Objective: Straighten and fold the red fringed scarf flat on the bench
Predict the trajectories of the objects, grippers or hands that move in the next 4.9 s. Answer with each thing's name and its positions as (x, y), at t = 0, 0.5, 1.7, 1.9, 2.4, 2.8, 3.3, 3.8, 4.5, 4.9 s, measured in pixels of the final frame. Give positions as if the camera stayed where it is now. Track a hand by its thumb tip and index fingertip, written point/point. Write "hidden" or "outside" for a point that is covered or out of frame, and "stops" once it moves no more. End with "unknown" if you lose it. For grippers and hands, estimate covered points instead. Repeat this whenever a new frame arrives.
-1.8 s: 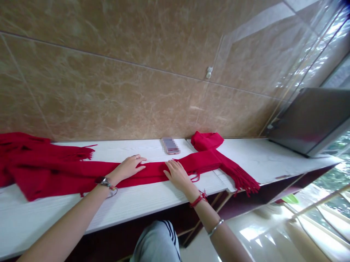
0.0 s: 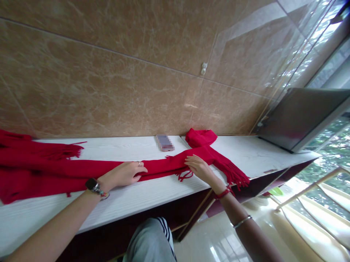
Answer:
red fringed scarf: (150, 169) (152, 167) (146, 166) (147, 165) (145, 166) (143, 165) (140, 165) (140, 165) (139, 167) (134, 168)
left hand: (142, 175)/(148, 173) (134, 171)/(151, 170) (171, 173)/(173, 165) (167, 167)/(171, 164) (161, 169)/(171, 163) (149, 168)/(161, 164) (151, 169)/(160, 162) (144, 173)/(156, 164) (130, 174)/(136, 169) (115, 173)/(125, 170)
right hand: (189, 166)/(183, 164) (185, 167)/(178, 164) (180, 166)/(177, 165) (181, 166)/(177, 164) (182, 166)/(177, 163) (183, 166)/(178, 163) (172, 166)/(165, 164) (168, 168)/(159, 164) (166, 169)/(158, 166) (142, 174)/(137, 168)

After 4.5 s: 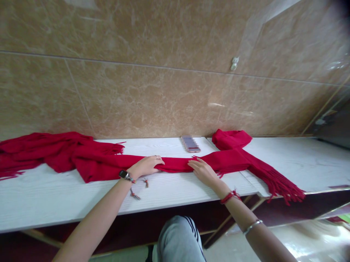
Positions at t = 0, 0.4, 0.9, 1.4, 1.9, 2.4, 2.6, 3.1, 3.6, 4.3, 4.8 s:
red fringed scarf: (168, 164) (165, 165) (163, 166) (163, 166) (162, 167) (159, 166) (159, 166) (157, 167) (161, 167) (165, 166) (165, 166)
left hand: (162, 170)/(166, 166) (150, 168)/(157, 166) (150, 168)/(156, 163) (144, 174)/(150, 172) (153, 176)/(158, 163) (116, 171)/(127, 164) (99, 171)/(115, 167) (90, 175)/(104, 166) (157, 164)/(160, 159) (160, 175)/(164, 163) (156, 174)/(163, 164)
right hand: (194, 169)/(186, 165) (172, 171)/(167, 165) (175, 167)/(165, 165) (176, 173)/(166, 169) (171, 178)/(164, 167) (171, 176)/(164, 167) (171, 170)/(164, 166) (171, 174)/(163, 169) (170, 172)/(163, 167) (172, 173)/(165, 163) (176, 173)/(165, 164)

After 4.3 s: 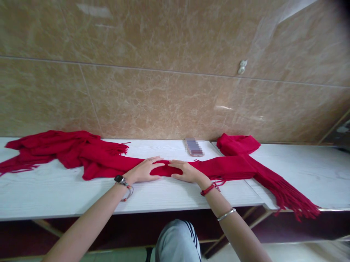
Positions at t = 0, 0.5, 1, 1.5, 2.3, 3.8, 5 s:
red fringed scarf: (166, 168) (166, 169) (167, 169) (166, 168) (166, 168) (171, 167) (159, 169)
left hand: (161, 177)/(166, 165) (157, 176)/(165, 167) (154, 174)/(166, 166) (147, 171)/(165, 168) (159, 169)/(165, 165) (160, 173)/(161, 161) (153, 169)/(151, 160)
right hand: (172, 176)/(167, 165) (177, 176)/(167, 167) (179, 170)/(167, 166) (178, 172)/(166, 168) (175, 174)/(169, 173) (219, 170)/(213, 161) (164, 170)/(162, 163)

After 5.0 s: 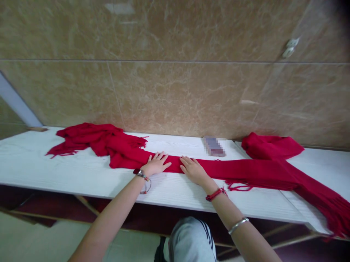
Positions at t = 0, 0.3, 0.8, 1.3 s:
left hand: (171, 163)/(167, 155) (160, 157)/(159, 153) (161, 157)/(164, 154) (156, 164)/(165, 160)
right hand: (181, 166)/(179, 159) (183, 165)/(181, 158) (185, 164)/(182, 158) (185, 169)/(177, 166)

